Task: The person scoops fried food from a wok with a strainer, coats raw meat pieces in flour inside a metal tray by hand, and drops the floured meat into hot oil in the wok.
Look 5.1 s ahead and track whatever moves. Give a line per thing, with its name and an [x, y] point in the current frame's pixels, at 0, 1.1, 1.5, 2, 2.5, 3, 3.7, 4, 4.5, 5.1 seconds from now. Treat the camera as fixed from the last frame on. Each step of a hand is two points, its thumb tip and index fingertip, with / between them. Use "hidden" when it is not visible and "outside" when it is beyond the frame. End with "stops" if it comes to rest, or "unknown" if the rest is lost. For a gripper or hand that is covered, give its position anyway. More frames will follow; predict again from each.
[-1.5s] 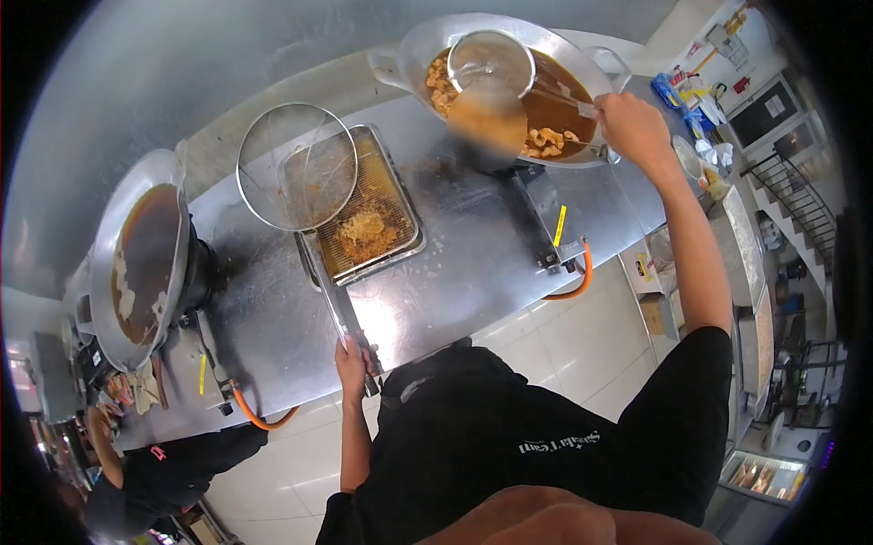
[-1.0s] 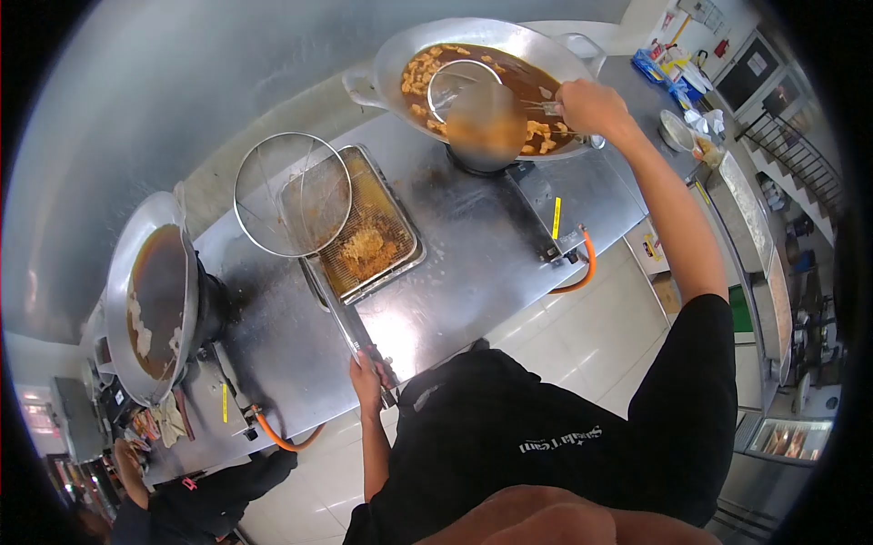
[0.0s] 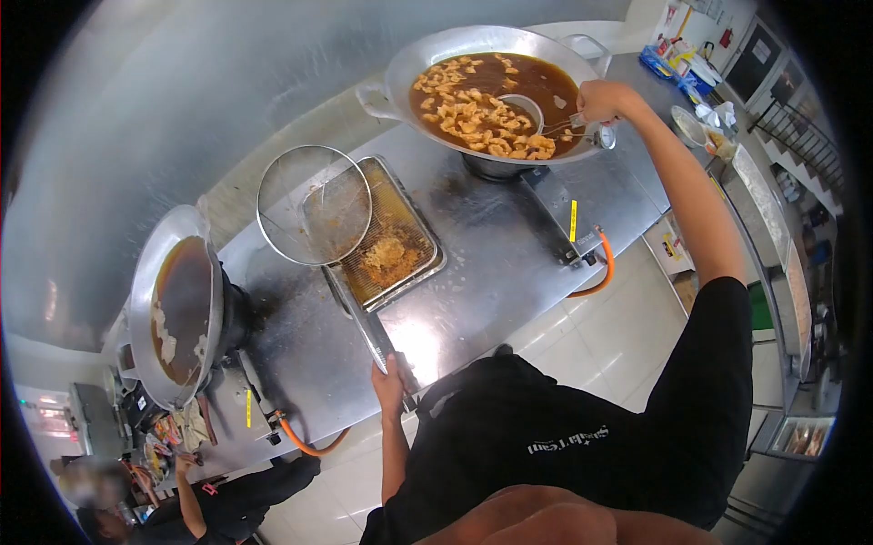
large long-handled mesh strainer: [316, 214] [302, 210] [298, 207] [301, 238] [305, 244] [326, 213] [329, 206] [327, 212] [324, 221] [304, 247]
small wire-handled mesh skimmer: [517, 117] [474, 61] [443, 48] [297, 162] [273, 132] [572, 61] [479, 64] [456, 91] [449, 95] [307, 163]
batch of golden fried meat pieces: [480, 120] [471, 55] [433, 44] [291, 161] [307, 242] [329, 213] [329, 209] [327, 213] [327, 220] [300, 245]
left hand: [392, 354]/[394, 360] [391, 356]/[392, 363] [370, 370]/[377, 366] [363, 401]/[375, 393] [363, 401]/[375, 395] [372, 374]/[379, 368] [409, 350]/[413, 344] [409, 356]/[414, 350] [390, 372]/[396, 364] [373, 402]/[381, 392]
right hand: [588, 118]/[594, 119] [538, 64]/[543, 70] [544, 36]/[550, 42] [375, 104]/[379, 100] [366, 91]/[373, 88] [615, 61]/[622, 55] [536, 65]/[536, 61] [527, 89]/[529, 89] [554, 93]/[557, 99] [382, 103]/[390, 98]

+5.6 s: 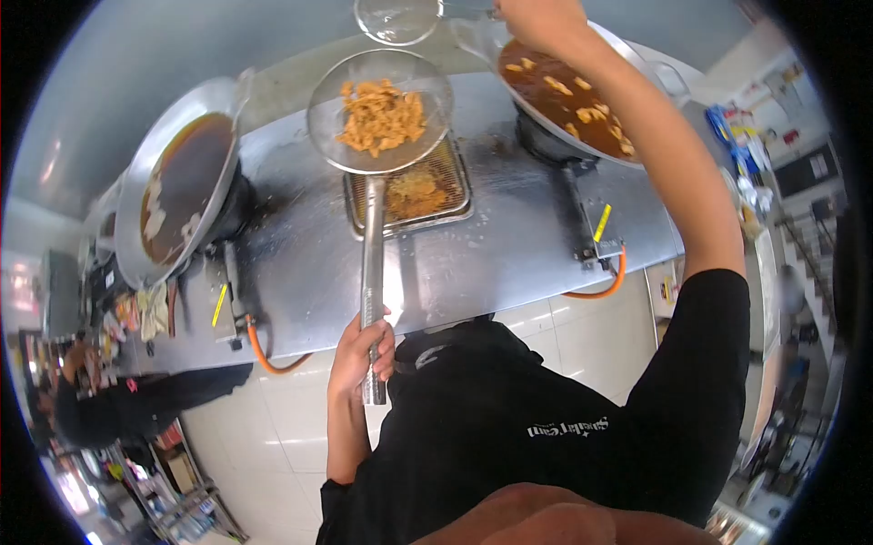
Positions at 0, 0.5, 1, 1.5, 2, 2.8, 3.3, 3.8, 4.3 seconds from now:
large long-handled mesh strainer: [379, 124] [395, 115] [410, 109] [399, 109] [375, 118] [380, 117] [388, 125] [379, 139] [394, 116]
small wire-handled mesh skimmer: [400, 14] [647, 70] [622, 133] [621, 90] [572, 54] [556, 90] [492, 31] [381, 69] [604, 30]
batch of golden fried meat pieces: [381, 117] [401, 109] [414, 103] [404, 104] [379, 112] [384, 110] [390, 119] [379, 132] [398, 112]
left hand: [383, 322]/[390, 314] [385, 307]/[393, 299] [397, 293]/[402, 287] [400, 292]/[405, 284] [392, 292]/[397, 286] [391, 297]/[396, 289] [394, 316]/[401, 307] [388, 325]/[397, 317] [392, 306]/[400, 297]
right hand: [506, 15]/[518, 9] [704, 91]/[707, 92] [699, 144]/[695, 148] [671, 108]/[671, 112] [630, 85]/[630, 85] [653, 136]/[653, 142] [623, 69]/[623, 70] [505, 76]/[509, 77] [671, 66]/[672, 65]

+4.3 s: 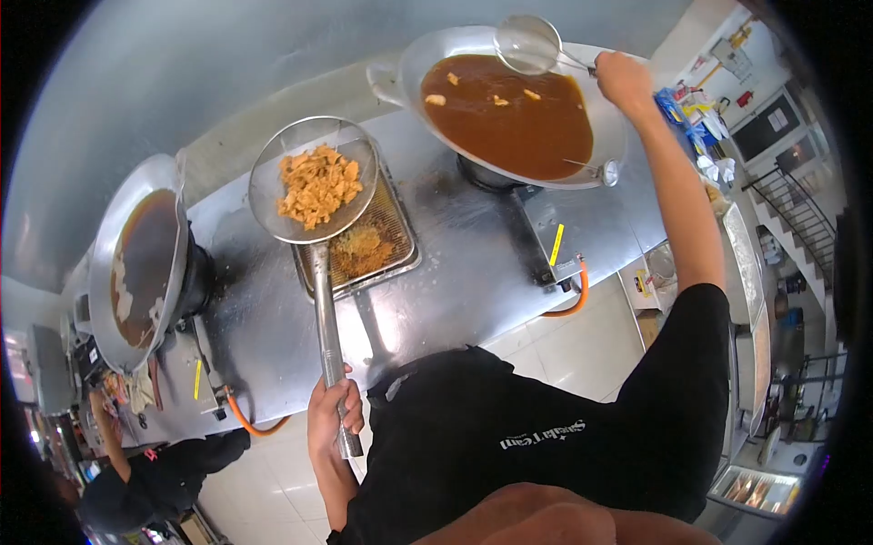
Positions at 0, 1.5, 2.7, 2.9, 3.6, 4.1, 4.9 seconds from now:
large long-handled mesh strainer: [315, 191] [323, 200] [318, 178] stops
small wire-handled mesh skimmer: [528, 45] [504, 126] [475, 13] [565, 46] [495, 114] [482, 121] [349, 179]
batch of golden fried meat pieces: [318, 185] [326, 195] [323, 176] stops
left hand: [343, 380]/[350, 369] [345, 382]/[352, 372] [321, 348]/[327, 340] [313, 342]/[321, 334] [311, 336]/[324, 334] [316, 325]/[322, 326] [268, 334]/[264, 328]
right hand: [605, 69]/[607, 68] [617, 161]/[619, 165] [598, 46]/[597, 41] [634, 76]/[634, 74] [556, 151]/[556, 146] [585, 186]/[584, 183] [499, 203]/[484, 191]

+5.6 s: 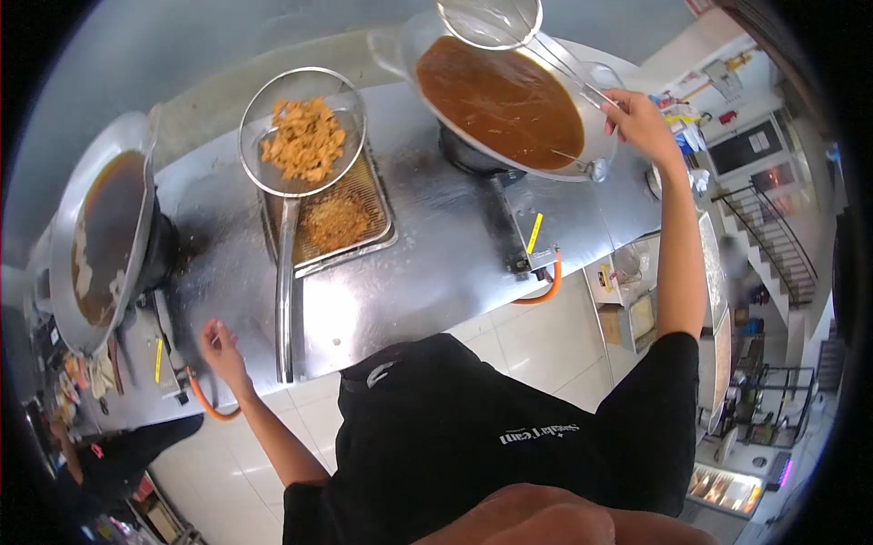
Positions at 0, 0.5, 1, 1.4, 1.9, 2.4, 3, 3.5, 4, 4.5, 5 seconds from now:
small wire-handled mesh skimmer: [491, 16] [571, 96] [498, 110] [507, 102] [310, 204] [508, 7] [551, 71] [455, 84] [467, 100] [305, 235] [548, 298]
left hand: [220, 324]/[216, 320] [251, 304]/[244, 298] [350, 283]/[343, 273] [420, 324]/[424, 316] [422, 345]/[436, 345] [389, 351]/[405, 346] [338, 368]/[363, 366] [351, 363]/[377, 342] [181, 447]/[300, 494] [275, 443]/[317, 457] [598, 373]/[585, 389]
right hand: [604, 105]/[598, 102] [594, 130]/[593, 130] [573, 174]/[575, 177] [602, 194]/[598, 190] [477, 209]/[452, 184] [602, 108]/[596, 107] [566, 119]/[565, 120] [534, 136]/[530, 137] [572, 177]/[572, 162] [444, 261]/[423, 237] [489, 309]/[488, 288]

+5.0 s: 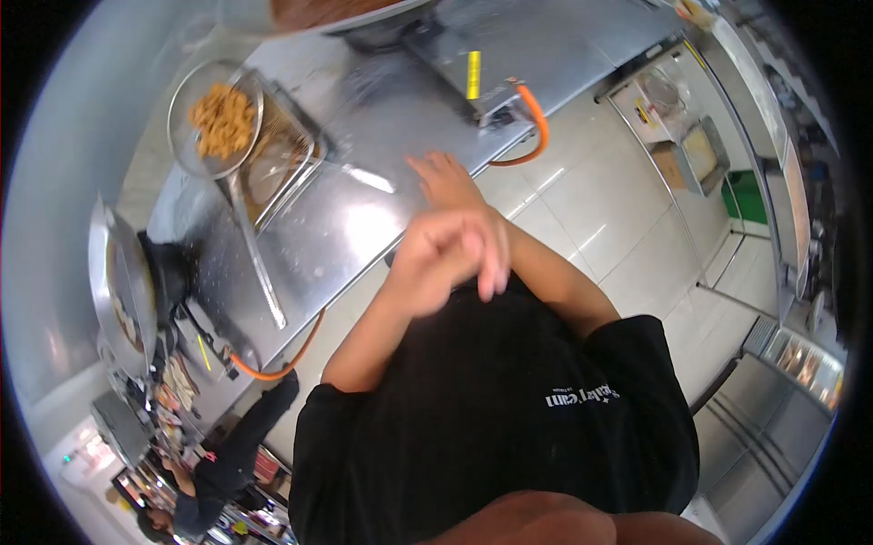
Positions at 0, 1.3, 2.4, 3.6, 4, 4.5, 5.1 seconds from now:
left hand: [476, 242]/[489, 271] [770, 173]/[776, 171] [766, 106]/[765, 104] [774, 105]/[773, 105] [780, 113]/[782, 113] [778, 124]/[780, 124] [770, 103]/[772, 100]
right hand: [430, 182]/[414, 160] [749, 170]/[738, 158] [766, 123]/[766, 125] [776, 113]/[774, 109] [777, 110]/[767, 102] [788, 109]/[774, 94] [766, 127]/[768, 115]

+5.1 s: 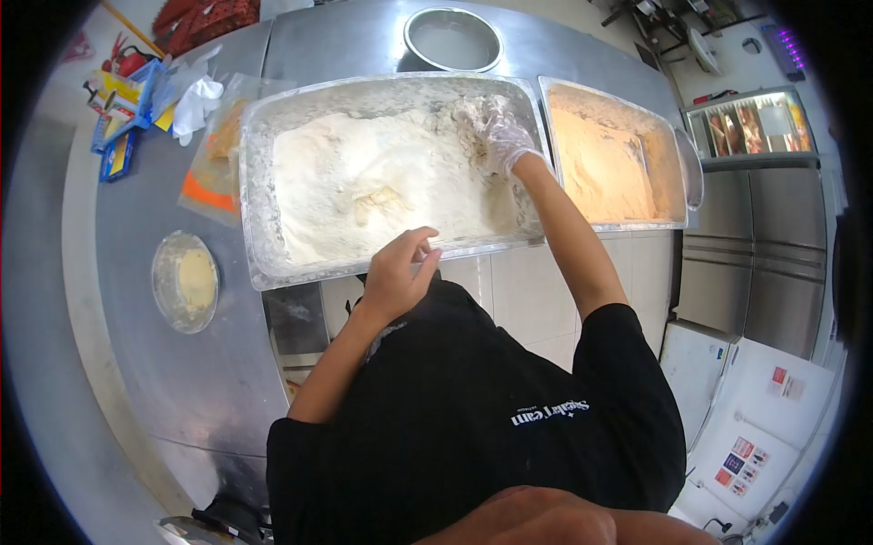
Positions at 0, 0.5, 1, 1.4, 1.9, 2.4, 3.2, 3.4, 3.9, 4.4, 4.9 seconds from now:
handful of floured raw meat pieces: [487, 127] [485, 132] [483, 125] [471, 134] [490, 124] [470, 131] [505, 96] [458, 176] [290, 495] outside outside
left hand: [437, 253]/[435, 233] [342, 268]/[334, 258] [317, 331]/[307, 326] [368, 350]/[358, 345] [362, 351]/[351, 347] [387, 343]/[376, 337] [379, 374]/[370, 371] [378, 391]/[367, 389] [375, 461]/[371, 462] [417, 485]/[421, 483] [426, 481]/[429, 480]
right hand: [489, 143]/[473, 110] [492, 140]/[485, 125] [497, 134]/[478, 106] [483, 142]/[471, 128] [499, 135]/[481, 115] [474, 127]/[465, 115] [500, 113]/[493, 86] [511, 101]/[498, 82] [293, 244]/[249, 212] outside outside

